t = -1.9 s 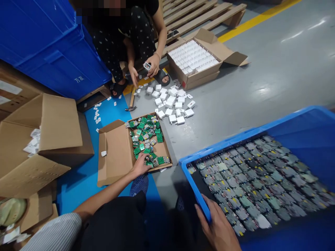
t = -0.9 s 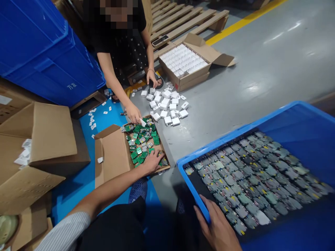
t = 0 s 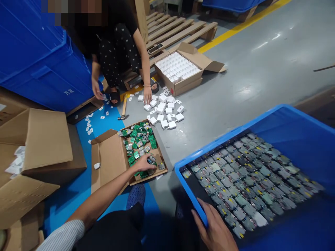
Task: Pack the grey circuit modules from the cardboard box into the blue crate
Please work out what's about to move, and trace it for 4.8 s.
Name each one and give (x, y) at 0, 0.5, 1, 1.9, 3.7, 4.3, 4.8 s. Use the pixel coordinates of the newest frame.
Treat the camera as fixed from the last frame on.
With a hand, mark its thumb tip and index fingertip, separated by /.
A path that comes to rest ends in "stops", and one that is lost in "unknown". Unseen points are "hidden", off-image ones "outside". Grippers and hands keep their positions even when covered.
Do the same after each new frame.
handful of grey circuit modules: (152, 160) (193, 169) (202, 163) (201, 175) (207, 175) stops
grey and green circuit module: hidden hidden hidden (209, 168) (207, 202) (205, 198) (206, 203)
left hand: (157, 166)/(154, 160) (205, 180)/(198, 169) (216, 171)/(208, 163) (210, 160)/(211, 166) (207, 171)/(211, 172) stops
right hand: (195, 213)/(195, 197) (202, 184)/(197, 169) (199, 186)/(196, 181) (211, 175)/(209, 163) (205, 204)/(208, 210) (200, 195)/(207, 212) (201, 201)/(209, 216)

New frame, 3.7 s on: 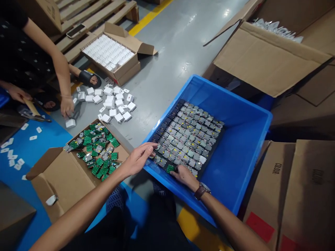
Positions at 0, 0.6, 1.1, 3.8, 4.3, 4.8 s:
handful of grey circuit modules: hidden hidden hidden (123, 165) (118, 170) (109, 164)
left hand: (153, 147)/(159, 145) (154, 148)/(159, 150) (154, 148)/(159, 147) (125, 172)/(124, 165) (123, 175)/(121, 170) (112, 161)/(111, 159)

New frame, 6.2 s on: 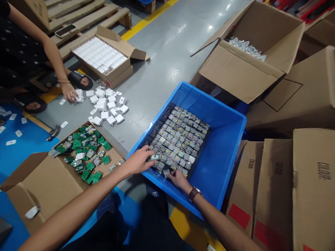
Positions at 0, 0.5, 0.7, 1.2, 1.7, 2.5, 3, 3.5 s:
left hand: (157, 160)/(155, 157) (156, 161)/(155, 157) (156, 163)/(154, 160) (155, 161)/(156, 156) (153, 159)/(156, 157) (156, 162)/(162, 148) (156, 157)/(158, 145) (157, 158)/(159, 149)
right hand: (167, 173)/(170, 177) (166, 169)/(167, 175) (160, 164)/(160, 158) (172, 171)/(176, 171) (172, 177)/(175, 181) (159, 159)/(160, 154) (164, 163)/(168, 164) (177, 181)/(179, 183)

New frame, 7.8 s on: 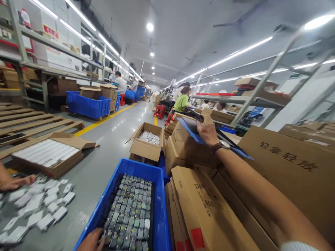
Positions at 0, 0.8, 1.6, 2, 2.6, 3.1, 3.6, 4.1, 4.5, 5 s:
black foam sheet: (193, 124) (138, 181) (132, 208) (131, 212) (130, 217) (133, 209) (127, 207) stops
left hand: (105, 234)/(108, 229) (99, 216)/(103, 226) (100, 227)/(102, 217) (106, 237)/(108, 229) (108, 238)/(106, 233) (107, 238)/(106, 233) (79, 223)/(80, 221) outside outside outside
right hand: (199, 119)/(199, 116) (100, 226)/(100, 231) (120, 250)/(129, 219) (132, 227)/(144, 212) (147, 211)/(158, 209) (143, 228)/(147, 213) (116, 244)/(115, 214) (100, 245)/(99, 240) outside outside

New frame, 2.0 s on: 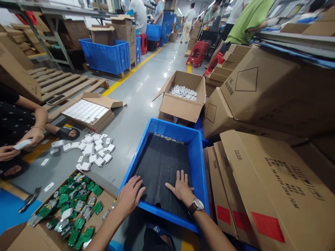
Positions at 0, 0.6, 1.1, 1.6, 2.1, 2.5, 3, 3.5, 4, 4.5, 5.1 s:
black foam sheet: (164, 171) (163, 174) (166, 169) (159, 167) stops
handful of grey circuit modules: hidden hidden hidden hidden hidden hidden hidden (100, 215) (101, 217) (109, 210) (96, 216)
left hand: (143, 187)/(144, 180) (145, 187)/(143, 181) (144, 187)/(143, 181) (117, 176)/(118, 173) (99, 206)/(89, 204) (98, 215)/(86, 209) (107, 204)/(95, 194) (105, 219)/(99, 211) (109, 220)/(104, 209) (114, 208)/(110, 206) (102, 200)/(104, 201)
right hand: (166, 181)/(177, 170) (181, 172)/(192, 170) (177, 184)/(181, 172) (152, 188)/(149, 167) (139, 191)/(138, 184) (134, 201)/(134, 198) (134, 201)/(134, 199) (134, 202)/(134, 199) (134, 202)/(134, 199) (133, 202)/(133, 199) (128, 194)/(126, 190)

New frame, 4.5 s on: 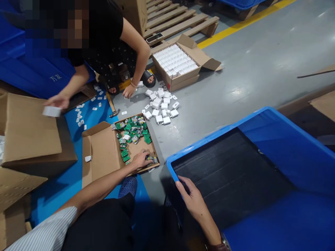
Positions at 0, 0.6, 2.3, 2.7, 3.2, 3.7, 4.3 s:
handful of grey circuit modules: (149, 158) (142, 156) hidden (236, 137) stops
left hand: (153, 160)/(151, 156) (150, 150)/(150, 150) (194, 180)/(195, 175) stops
right hand: (177, 180)/(175, 175) (180, 173)/(178, 166) unknown

